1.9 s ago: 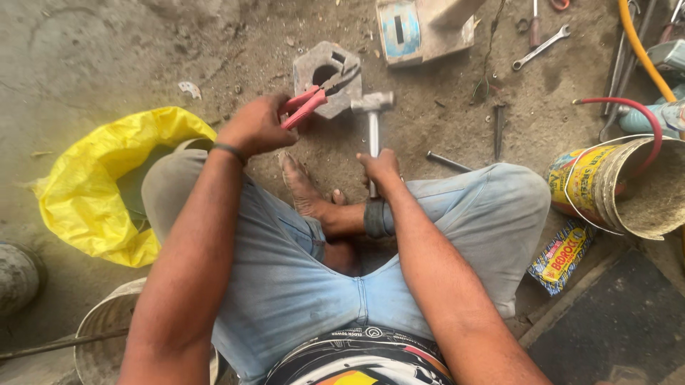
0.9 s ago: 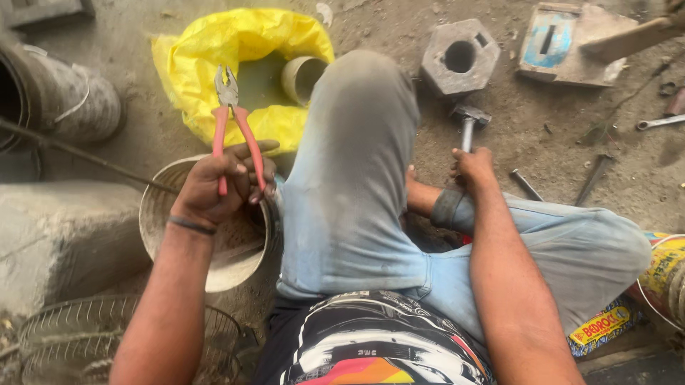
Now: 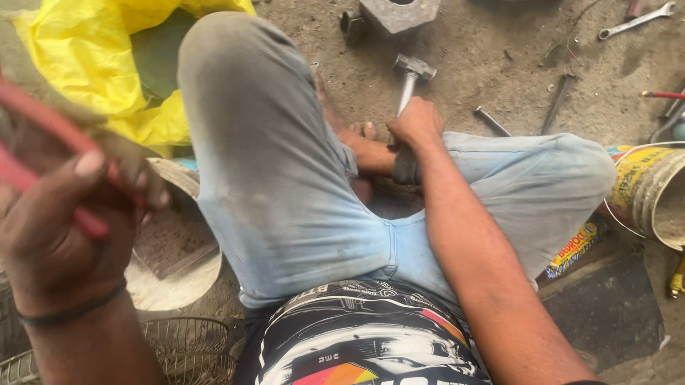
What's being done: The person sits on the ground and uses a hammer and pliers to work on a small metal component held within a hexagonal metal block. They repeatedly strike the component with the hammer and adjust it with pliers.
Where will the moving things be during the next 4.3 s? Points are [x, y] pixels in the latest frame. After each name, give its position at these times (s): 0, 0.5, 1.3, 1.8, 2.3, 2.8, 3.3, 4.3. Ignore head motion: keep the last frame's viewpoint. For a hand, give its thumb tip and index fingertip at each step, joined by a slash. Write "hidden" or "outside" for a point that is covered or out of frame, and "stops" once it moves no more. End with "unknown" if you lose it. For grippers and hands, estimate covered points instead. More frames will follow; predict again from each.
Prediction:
red-handled pliers: [43, 144] [230, 15] outside outside outside [394, 27] [396, 60] [401, 106]
steel hammer: [409, 88] [418, 120] stops
small cylindrical metal component: [352, 26] [352, 26] hidden hidden [394, 27] [536, 48] [572, 85] [524, 58]
right hand: [393, 120]/[407, 112] [369, 102]/[367, 101] [351, 53]/[357, 49] [361, 44]/[378, 37] [398, 43]/[400, 41] [500, 83]/[528, 76] [528, 105]/[554, 107] [526, 101]/[542, 88]

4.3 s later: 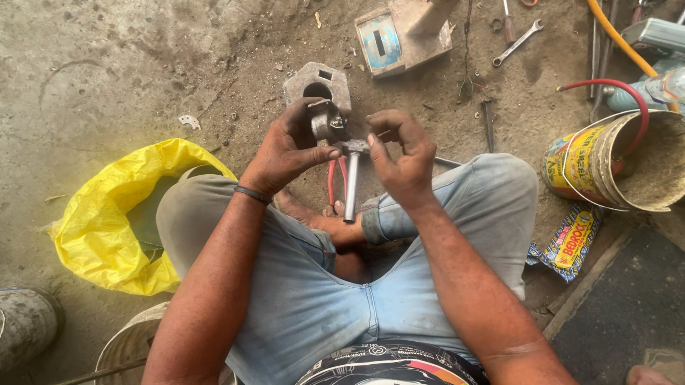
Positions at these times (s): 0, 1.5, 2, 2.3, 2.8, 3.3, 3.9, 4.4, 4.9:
steel hammer: [353, 173] [353, 173] [353, 173] [353, 173] [342, 178] [365, 116] [358, 95] [364, 110] [384, 150]
small cylindrical metal component: [327, 122] [325, 128] [295, 115] [301, 108] [334, 106] [334, 110] [336, 107] [336, 109] [317, 75]
left hand: [337, 154]/[333, 103] [334, 159]/[327, 107] [315, 134]/[289, 99] [317, 124]/[291, 94] [346, 118]/[318, 96] [335, 125]/[316, 95] [337, 122]/[315, 93] [338, 122]/[323, 97] [292, 66]/[324, 79]
right hand: [370, 138]/[371, 125] [378, 132]/[371, 124] [369, 123]/[365, 125] [366, 136]/[374, 133] [334, 191]/[354, 179] [350, 132]/[356, 136] [354, 120]/[363, 128] [357, 130]/[365, 142] [373, 153]/[373, 164]

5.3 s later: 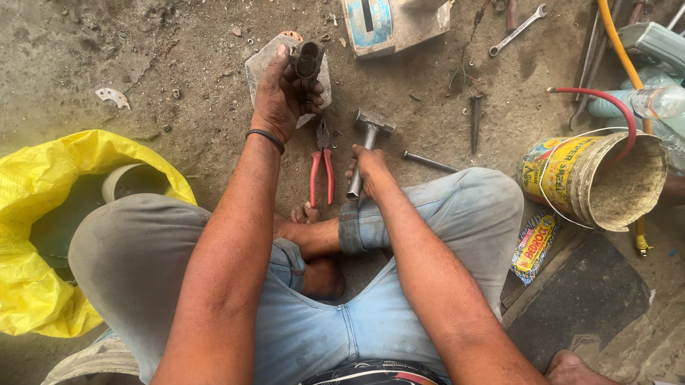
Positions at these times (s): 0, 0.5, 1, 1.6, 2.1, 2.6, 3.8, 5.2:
steel hammer: [369, 141] [369, 141] [368, 143] [361, 150] [355, 158] stops
small cylindrical metal component: [306, 61] [306, 63] [315, 67] [306, 48] [290, 109] [305, 62] [326, 90] [361, 136]
dark steel chisel: [475, 125] [475, 125] [475, 125] [475, 125] [475, 125] hidden [453, 78] [429, 141]
left hand: [279, 50]/[313, 69] [278, 50]/[319, 72] [336, 84]/[310, 64] [326, 63]/[302, 40] [297, 109]/[280, 91] [292, 50]/[293, 48] [340, 113]/[327, 65] [372, 165]/[370, 118]
right hand: [355, 145]/[353, 154] [355, 147]/[354, 155] [354, 150]/[358, 158] [348, 161]/[361, 161] [403, 85]/[406, 88] [448, 105]/[488, 100] [442, 85]/[466, 59] [403, 135]/[408, 126]

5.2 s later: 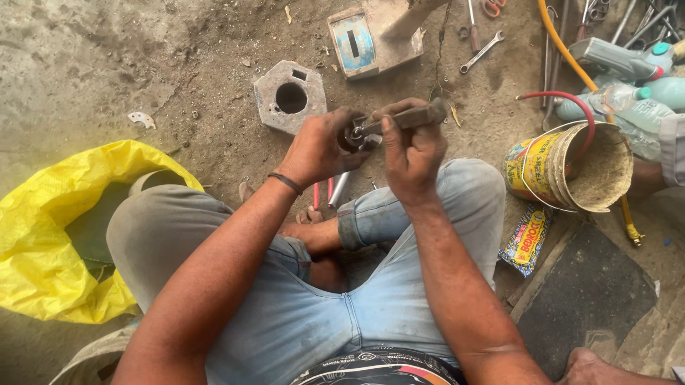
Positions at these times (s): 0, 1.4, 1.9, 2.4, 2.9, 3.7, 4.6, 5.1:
small cylindrical metal component: [354, 133] [305, 115] [310, 112] [284, 105] [288, 106] [296, 78] [274, 89] [287, 101]
dark steel chisel: [405, 119] [405, 104] [408, 101] [396, 102] [388, 107] [379, 110] stops
left hand: [366, 156]/[361, 117] [319, 126]/[302, 112] [300, 97]/[307, 113] [298, 121]/[276, 98] [302, 121]/[281, 97] [300, 96]/[292, 59] [291, 100]/[263, 86] [300, 115]/[275, 93]
right hand: [384, 118]/[388, 111] [395, 105]/[397, 98] [393, 104]/[396, 97] [384, 106]/[387, 101] [375, 110]/[379, 108] [370, 114]/[373, 114] stops

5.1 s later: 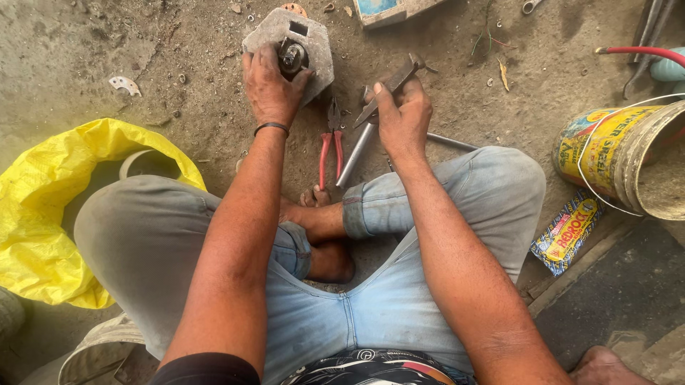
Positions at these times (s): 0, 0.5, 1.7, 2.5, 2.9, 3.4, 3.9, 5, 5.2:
steel hammer: [360, 147] [360, 147] [360, 147] [375, 124] [377, 122] [372, 99] [340, 148] [620, 220] [340, 153]
small cylindrical metal component: [291, 58] [292, 59] [307, 128] [312, 137] [311, 138] hidden hidden hidden hidden
dark steel chisel: [390, 88] [387, 89] [360, 97] [302, 123] [305, 123] [315, 124] [316, 126] [319, 124] [307, 113]
left hand: [306, 75]/[276, 48] [310, 78]/[277, 51] [310, 139]/[298, 120] [309, 134]/[311, 125] [310, 136]/[314, 125] [316, 134]/[320, 123] [314, 135]/[319, 123] [314, 135]/[321, 126] [317, 135]/[319, 121]
right hand: [380, 85]/[385, 84] [377, 88]/[382, 86] [356, 101]/[358, 94] [363, 133]/[381, 135] [357, 139]/[379, 131] [351, 112]/[357, 118] [328, 172]/[338, 183] [488, 178]/[454, 192] [326, 186]/[338, 192]

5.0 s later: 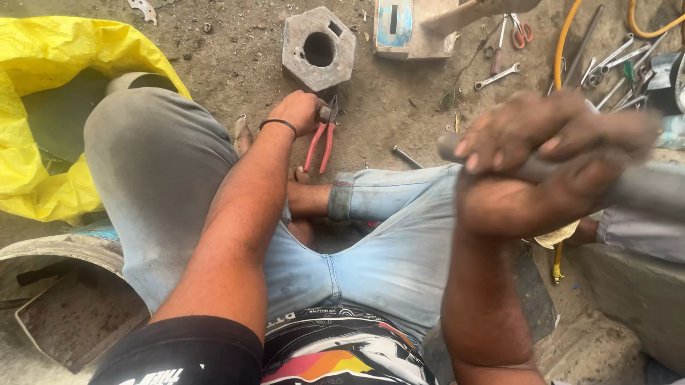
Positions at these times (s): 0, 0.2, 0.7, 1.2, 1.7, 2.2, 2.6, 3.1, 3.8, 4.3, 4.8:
steel hammer: [610, 182] [343, 141] [380, 138] [349, 146] [354, 154] [355, 153] [356, 150] [312, 170] stops
small cylindrical metal component: hidden hidden [303, 121] [311, 111] [314, 107] [350, 91] [339, 88] [330, 87] [340, 81] [317, 58] [310, 47]
dark steel chisel: [324, 112] [318, 99] [300, 63] [251, 123] [271, 124] [302, 125] [307, 130] [312, 117] [316, 100] [290, 91] [294, 31]
left hand: [316, 120]/[325, 115] [318, 122]/[324, 110] [309, 82]/[304, 66] [307, 116]/[299, 103] [316, 113]/[305, 113] [337, 63]/[344, 79] [323, 60]/[340, 76] [337, 45]/[346, 57] [348, 44]/[354, 58] [307, 35]/[310, 49] [317, 44]/[304, 36]
right hand: [550, 143]/[518, 152] [325, 164]/[333, 174] [357, 151]/[363, 161] [348, 154]/[345, 159] [331, 165]/[332, 160] [330, 167]/[326, 168] [329, 162]/[330, 162] [317, 166]/[321, 163] [312, 163]/[317, 161] [310, 161]/[316, 159] [310, 157]/[312, 158]

